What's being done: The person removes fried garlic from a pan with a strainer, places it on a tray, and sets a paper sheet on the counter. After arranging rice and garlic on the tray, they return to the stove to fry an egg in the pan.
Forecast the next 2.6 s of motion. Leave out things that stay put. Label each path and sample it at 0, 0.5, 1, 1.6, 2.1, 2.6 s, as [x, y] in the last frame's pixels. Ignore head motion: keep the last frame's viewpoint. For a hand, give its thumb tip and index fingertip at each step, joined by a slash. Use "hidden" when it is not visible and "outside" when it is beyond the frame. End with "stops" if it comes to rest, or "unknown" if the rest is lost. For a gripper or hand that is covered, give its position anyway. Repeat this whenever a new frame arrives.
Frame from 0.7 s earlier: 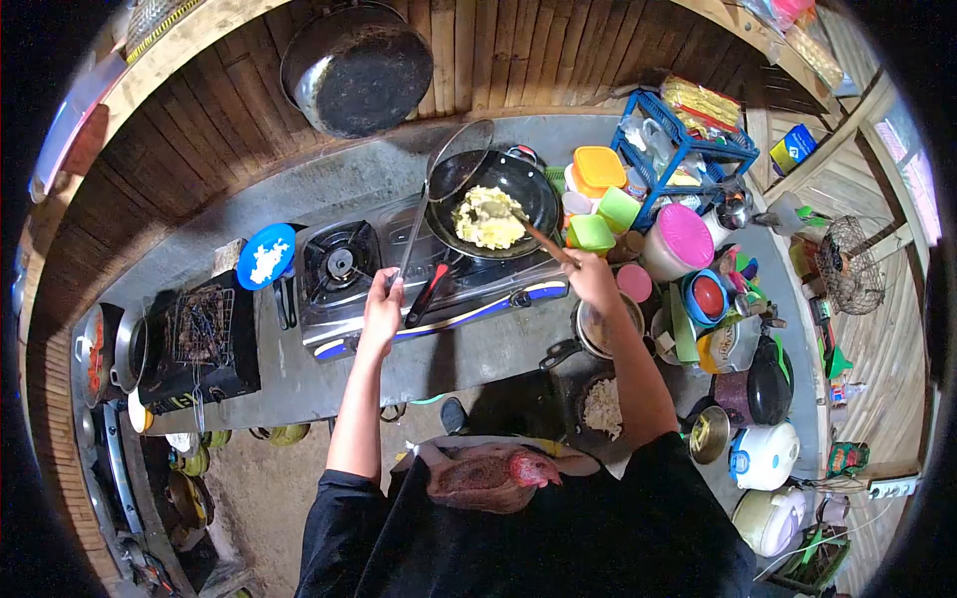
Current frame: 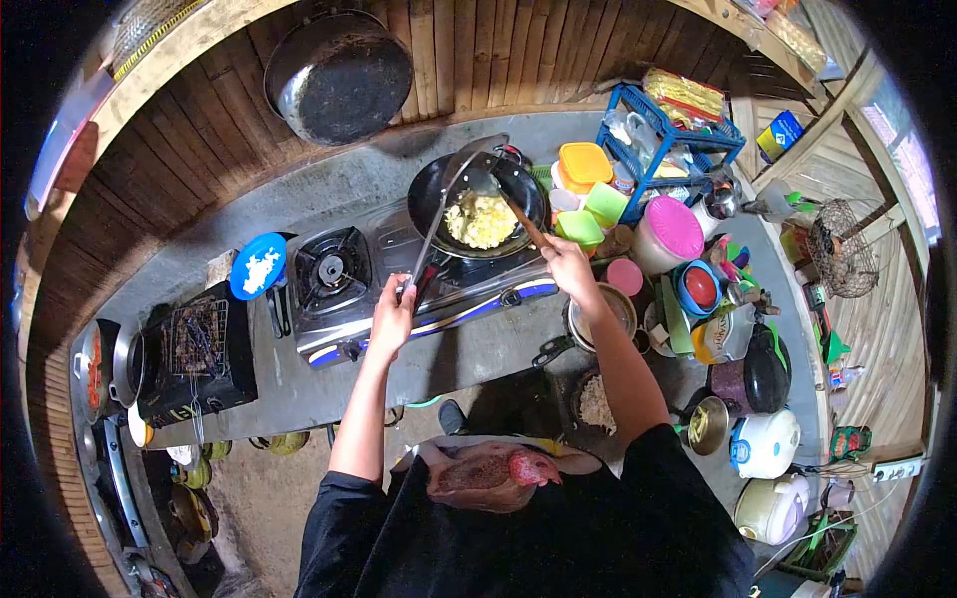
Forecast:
long-handled mesh strainer: [452, 187] [449, 184] [429, 185] [416, 186] [435, 183] [432, 184]
wooden-handled metal spatula: [516, 211] [520, 213] [521, 223] [492, 223] [559, 235] [556, 231]
left hand: [410, 287]/[407, 279] [407, 285]/[408, 279] [394, 282]/[393, 275] [387, 289]/[386, 282] [399, 283]/[400, 276] [398, 284]/[399, 277]
right hand: [544, 249]/[544, 239] [551, 250]/[552, 237] [541, 254]/[542, 237] [518, 252]/[514, 231] [602, 253]/[597, 241] [590, 246]/[587, 233]

